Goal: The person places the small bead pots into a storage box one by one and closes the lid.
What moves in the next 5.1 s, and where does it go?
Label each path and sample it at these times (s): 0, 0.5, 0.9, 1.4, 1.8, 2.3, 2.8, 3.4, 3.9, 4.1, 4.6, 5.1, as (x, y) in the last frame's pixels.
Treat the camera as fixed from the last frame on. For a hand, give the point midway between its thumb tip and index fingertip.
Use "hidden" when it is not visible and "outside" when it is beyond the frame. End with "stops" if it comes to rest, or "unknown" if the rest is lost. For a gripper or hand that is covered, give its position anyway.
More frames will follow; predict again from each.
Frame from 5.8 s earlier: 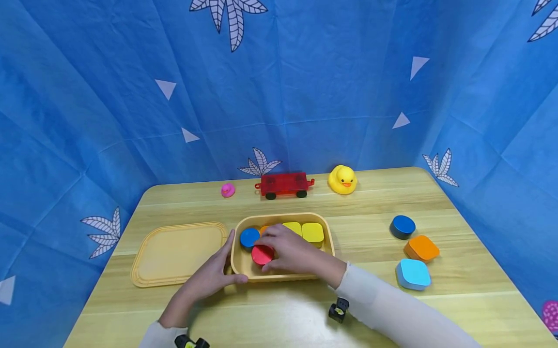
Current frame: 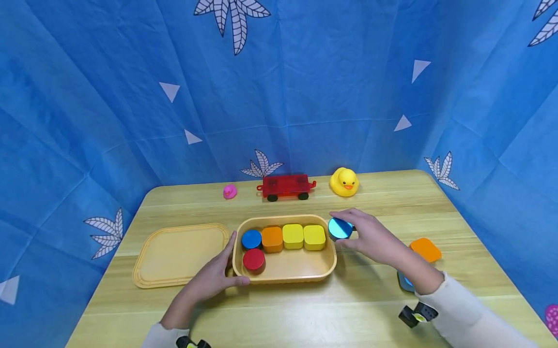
dark blue round bead pot: (340, 229) (306, 241) (285, 251) (276, 256) stops
light blue square bead pot: (405, 282) (405, 282) (405, 282) (405, 282) (405, 282) (405, 282) (405, 282) (405, 282) (405, 282) (405, 282) (405, 282) (415, 276)
right hand: (334, 227) (304, 241) (284, 250) (275, 257) (275, 259) (274, 258) (278, 251) (310, 244) (353, 249) (368, 253) (398, 262) (406, 273)

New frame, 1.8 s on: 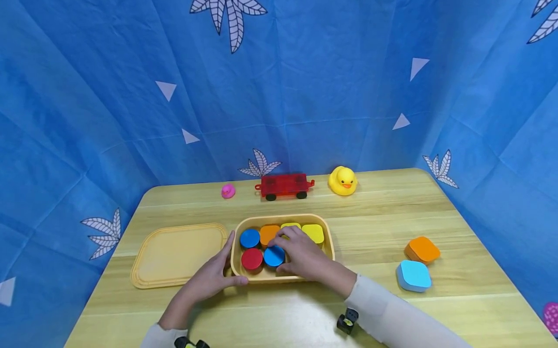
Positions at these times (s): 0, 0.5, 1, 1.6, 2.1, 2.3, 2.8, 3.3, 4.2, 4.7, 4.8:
light blue square bead pot: (413, 276) (413, 276) (413, 276) (413, 276) (413, 276) (413, 276) (413, 276) (413, 276) (395, 270) (367, 254) (360, 252)
right hand: (273, 258) (273, 257) (277, 251) (309, 243) (351, 248) (367, 252) (397, 261) (404, 272) (387, 266) (361, 252) (355, 249)

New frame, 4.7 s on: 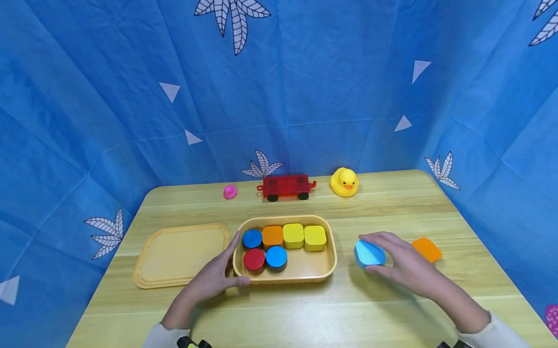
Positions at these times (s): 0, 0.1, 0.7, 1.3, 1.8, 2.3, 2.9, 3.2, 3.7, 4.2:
light blue square bead pot: (370, 254) (363, 252) (323, 247) (300, 251) (297, 254) stops
right hand: (363, 253) (357, 250) (318, 244) (295, 249) (291, 253) (292, 255) (291, 253) (296, 250) (329, 238) (364, 234)

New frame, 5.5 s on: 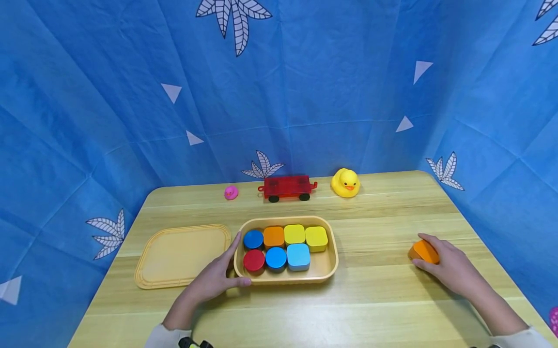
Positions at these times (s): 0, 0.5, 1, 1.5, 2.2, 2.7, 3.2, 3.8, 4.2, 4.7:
orange square bead pot: (424, 253) (412, 250) (388, 244) (359, 238) (327, 245) (323, 254) (320, 256) stops
right hand: (415, 247) (403, 244) (380, 240) (354, 234) (325, 243) (320, 252) (317, 256) stops

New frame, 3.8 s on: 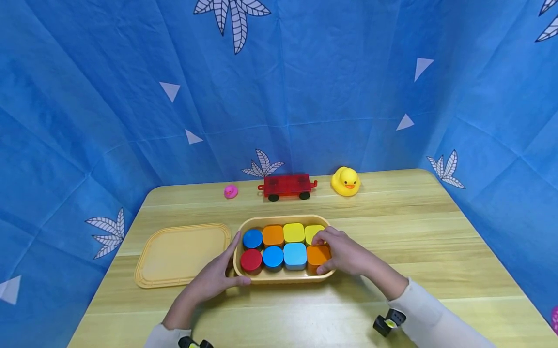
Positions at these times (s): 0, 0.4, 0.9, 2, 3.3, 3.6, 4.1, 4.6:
right hand: (316, 259) (316, 258) (316, 255) (291, 253) (207, 276) (209, 272) stops

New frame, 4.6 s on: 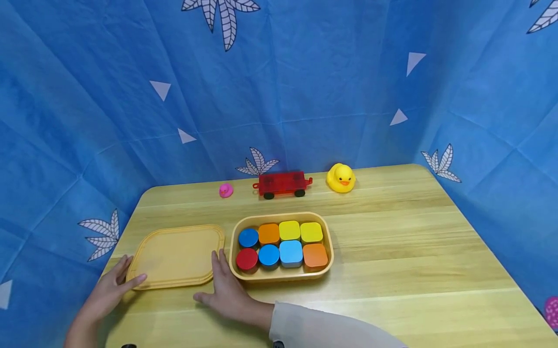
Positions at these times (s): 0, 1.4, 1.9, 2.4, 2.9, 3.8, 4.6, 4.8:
beige storage box lid: (176, 256) (181, 234) (220, 220) (256, 215) (268, 210) (272, 233) (277, 241) (277, 243)
left hand: (139, 261) (134, 240) (173, 225) (205, 222) (209, 219) (225, 226) (235, 231) (236, 232)
right hand: (207, 270) (218, 254) (262, 239) (311, 228) (330, 209) (322, 212) (325, 220) (325, 221)

